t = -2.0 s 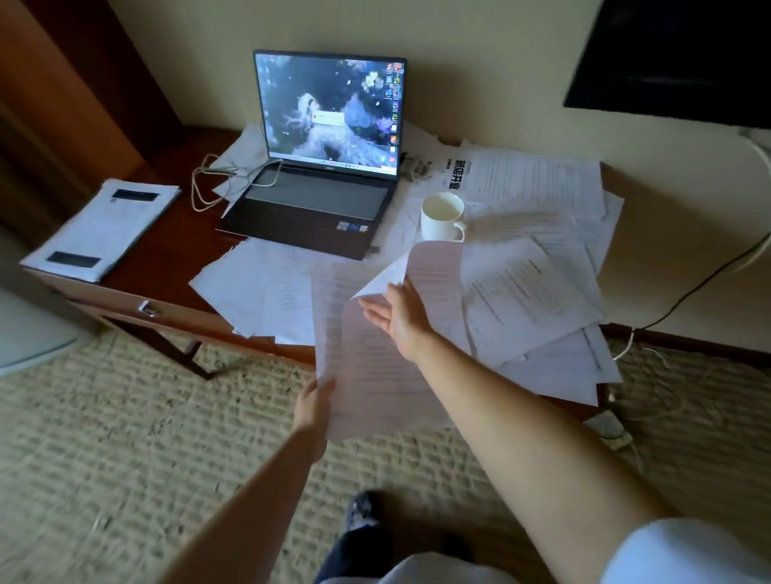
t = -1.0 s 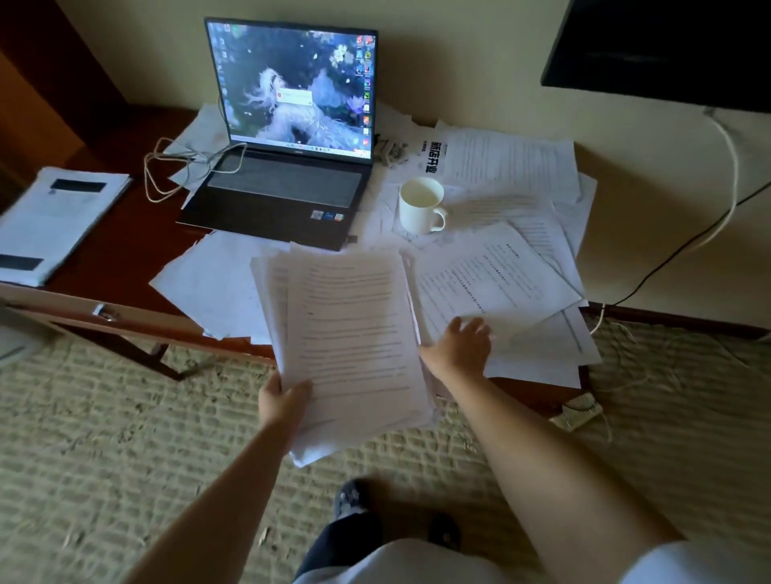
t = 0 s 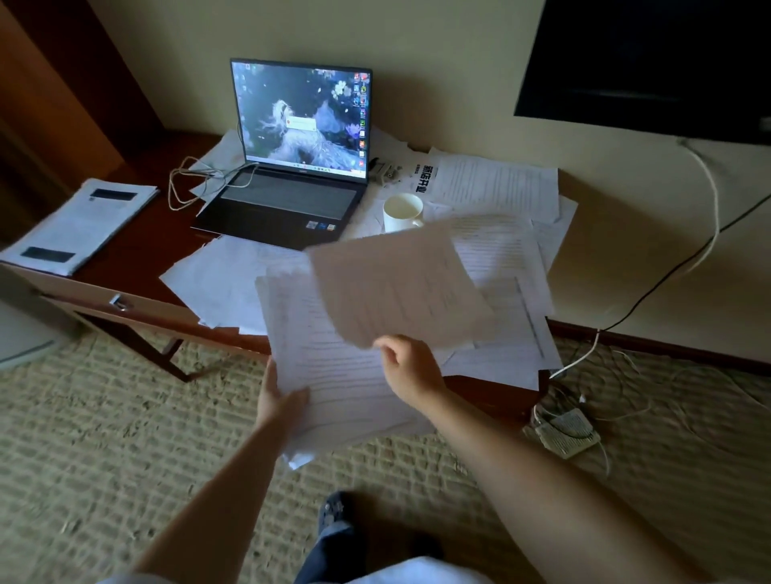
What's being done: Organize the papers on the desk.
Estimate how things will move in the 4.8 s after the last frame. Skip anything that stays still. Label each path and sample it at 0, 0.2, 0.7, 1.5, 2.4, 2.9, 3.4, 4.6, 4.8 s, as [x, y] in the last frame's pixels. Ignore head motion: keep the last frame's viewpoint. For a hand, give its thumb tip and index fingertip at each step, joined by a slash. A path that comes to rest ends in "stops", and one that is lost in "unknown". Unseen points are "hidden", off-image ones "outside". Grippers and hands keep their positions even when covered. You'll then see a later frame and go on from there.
stack of printed papers: [337, 376] [346, 410] [342, 363] [303, 213] [304, 210] [301, 212] [315, 216] [304, 204] [308, 207]
printed sheet with bold headings: [400, 289] [344, 317] [332, 359] hidden hidden hidden hidden hidden hidden
left hand: [306, 395]/[287, 354] [305, 379]/[309, 375] [310, 375]/[294, 356] [255, 239]/[256, 215] [281, 171]/[267, 159] [242, 117]/[251, 129] [273, 152]/[250, 128] [277, 139]/[255, 113] [238, 139]/[243, 126]
right hand: [388, 347]/[377, 346] [399, 371]/[397, 383] [418, 381]/[408, 371] [348, 234]/[357, 221] [356, 127]/[361, 138] [347, 120]/[356, 123] [342, 179]/[359, 177] [361, 121]/[361, 137] [371, 128]/[369, 137]

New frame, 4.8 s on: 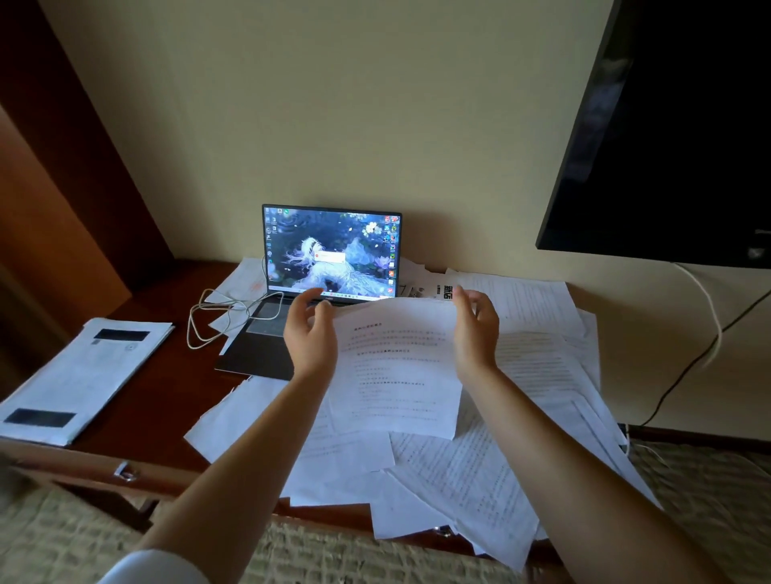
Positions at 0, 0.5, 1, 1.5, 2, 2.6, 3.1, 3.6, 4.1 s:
stack of printed papers: [395, 367] [388, 344] [388, 374] [390, 372] [394, 372] [390, 361] [389, 345] [379, 358] [347, 340]
left hand: [321, 303]/[322, 289] [361, 335]/[341, 323] [358, 358]/[342, 347] [339, 319]/[321, 310] [295, 329]/[294, 303] [298, 317]/[300, 298] [334, 317]/[318, 298] [350, 359]/[333, 341] [321, 345]/[307, 337]
right hand: [454, 288]/[456, 298] [424, 324]/[430, 317] [417, 336]/[423, 333] [416, 338]/[423, 332] [415, 353]/[425, 345] [408, 352]/[419, 341] [418, 332]/[418, 325] [404, 350]/[409, 334] [368, 342]/[373, 332]

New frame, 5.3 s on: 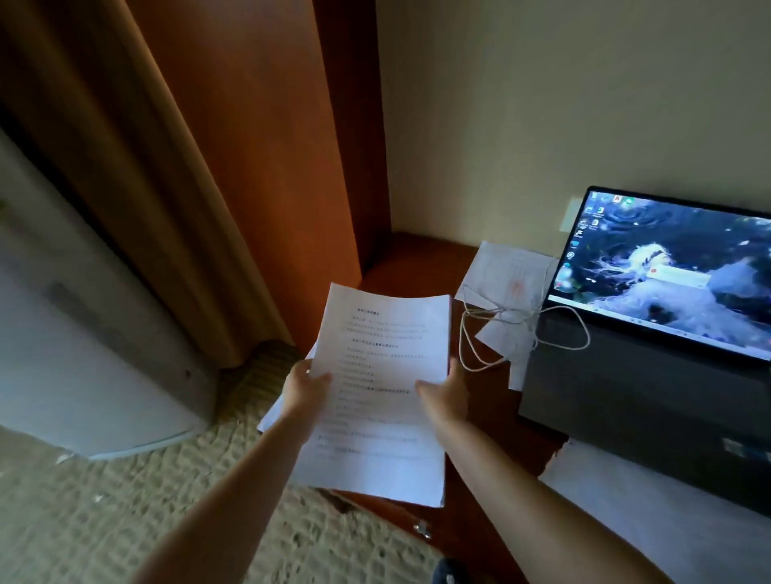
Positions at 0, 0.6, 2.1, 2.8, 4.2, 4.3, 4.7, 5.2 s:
stack of printed papers: [377, 391] [367, 387] [368, 393] [371, 388] [370, 351] stops
left hand: [324, 374]/[324, 365] [306, 356]/[320, 344] [302, 371]/[321, 358] [298, 385]/[314, 354] [530, 558]/[553, 550] [559, 554]/[581, 549] outside outside
right hand: [424, 383]/[437, 361] [399, 382]/[404, 362] [391, 398]/[406, 382] [373, 408]/[394, 389] outside outside outside outside

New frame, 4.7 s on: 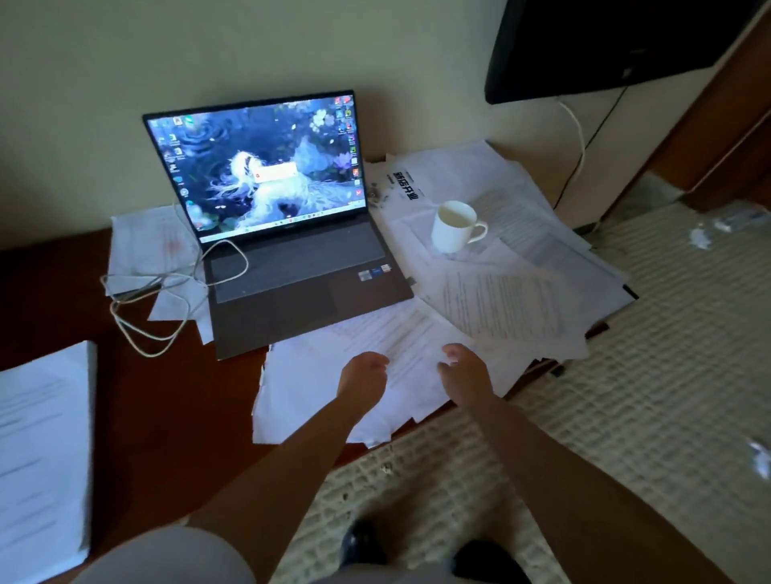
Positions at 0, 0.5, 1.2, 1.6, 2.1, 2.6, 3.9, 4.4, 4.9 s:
sheaf of printed papers: [504, 307] [508, 305] [528, 282] [547, 304] [529, 331] [523, 322] [572, 315] [566, 312] [576, 311]
sheet with red title: hidden [476, 275] [476, 275] [476, 275] [476, 275] [467, 299] [461, 330] [458, 356] hidden
left hand: [375, 370]/[390, 363] [466, 341]/[466, 327] [501, 332]/[492, 326] [528, 319]/[514, 341] [479, 352]/[477, 352] [481, 343]/[492, 341] [538, 319]/[541, 315] [522, 322]/[516, 329] [544, 327]/[540, 326]
right hand: [442, 365]/[441, 349] [510, 316]/[516, 306] [557, 279]/[549, 272] [570, 301]/[560, 300] [567, 319]/[564, 321] [557, 305]/[557, 300] [594, 264]/[579, 264] [568, 269]/[552, 271] [561, 276]/[552, 255]

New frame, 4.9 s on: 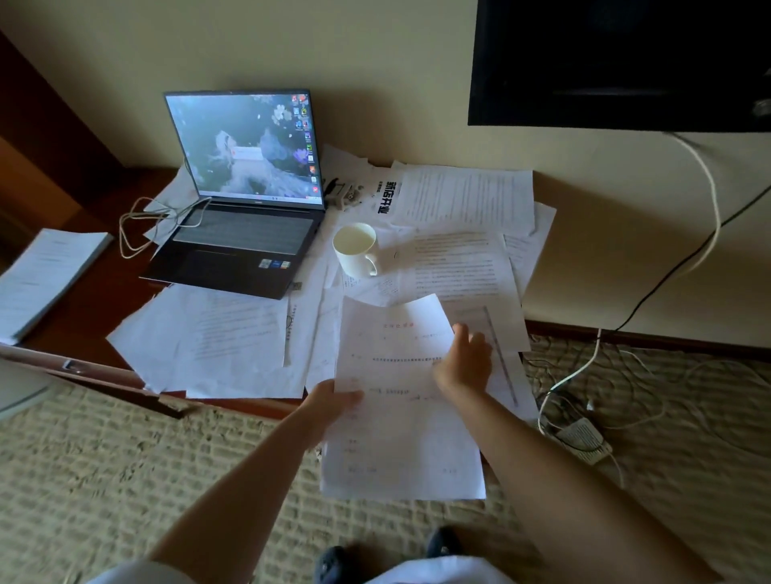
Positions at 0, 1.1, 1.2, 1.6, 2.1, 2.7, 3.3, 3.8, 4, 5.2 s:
sheaf of printed papers: [400, 403] [369, 402] [366, 429] [370, 440] [366, 460] [419, 409] [464, 310] [473, 320] [467, 350] [444, 264]
sheet with dark border: [496, 359] [484, 376] [492, 393] [468, 421] [433, 546] [468, 507] hidden hidden hidden hidden
densely printed sheet: [455, 271] [455, 271] [455, 271] [455, 271] [455, 271] [455, 271] [462, 251] [467, 235] [472, 252] hidden
left hand: [361, 398]/[362, 396] [305, 400]/[320, 395] [306, 397]/[318, 402] [336, 421]/[328, 387] [340, 429]/[343, 420] [394, 372]/[392, 370] [432, 301]/[410, 291] [434, 302]/[427, 298] [428, 321]/[424, 324] [407, 275]/[391, 258]
right hand: [444, 360]/[456, 332] [507, 425]/[508, 416] [524, 426]/[523, 415] [490, 426]/[465, 412] [458, 422]/[437, 408] [500, 337]/[488, 326] [500, 297]/[498, 285] [521, 303]/[518, 300] [507, 336]/[501, 333] [508, 283]/[515, 257]

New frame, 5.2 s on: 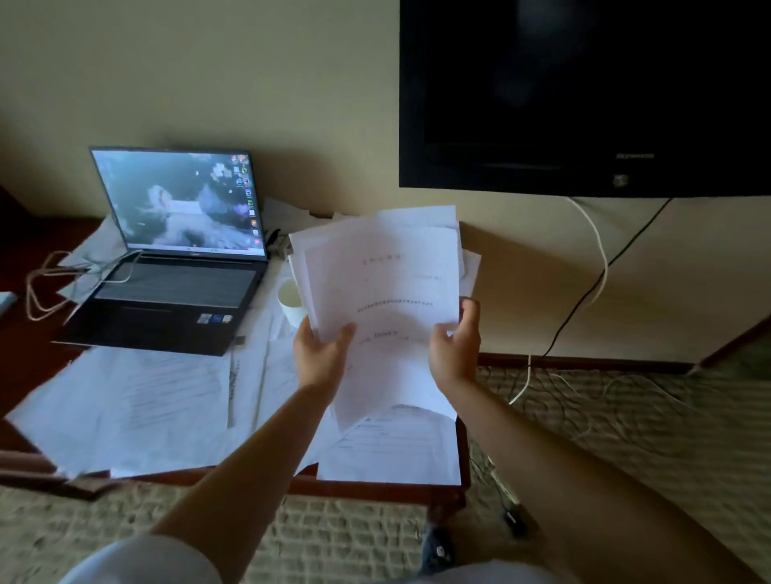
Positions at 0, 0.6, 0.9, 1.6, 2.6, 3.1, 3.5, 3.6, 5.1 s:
sheaf of printed papers: [385, 315] [404, 334] [385, 328] [438, 412] [391, 423] [373, 421] [379, 410] [387, 407] [374, 357]
faintly printed white sheets: [279, 379] [279, 379] [279, 379] [324, 379] hidden hidden hidden hidden hidden
left hand: [352, 327]/[336, 312] [366, 355]/[354, 352] [346, 343]/[328, 339] [335, 443]/[348, 394] unknown
right hand: [443, 329]/[447, 306] [421, 359]/[437, 348] [440, 345]/[456, 319] [490, 426]/[497, 400] [462, 420]/[463, 411] [422, 418]/[412, 404] [427, 392]/[431, 369] [443, 391]/[440, 386] [428, 393]/[441, 369]

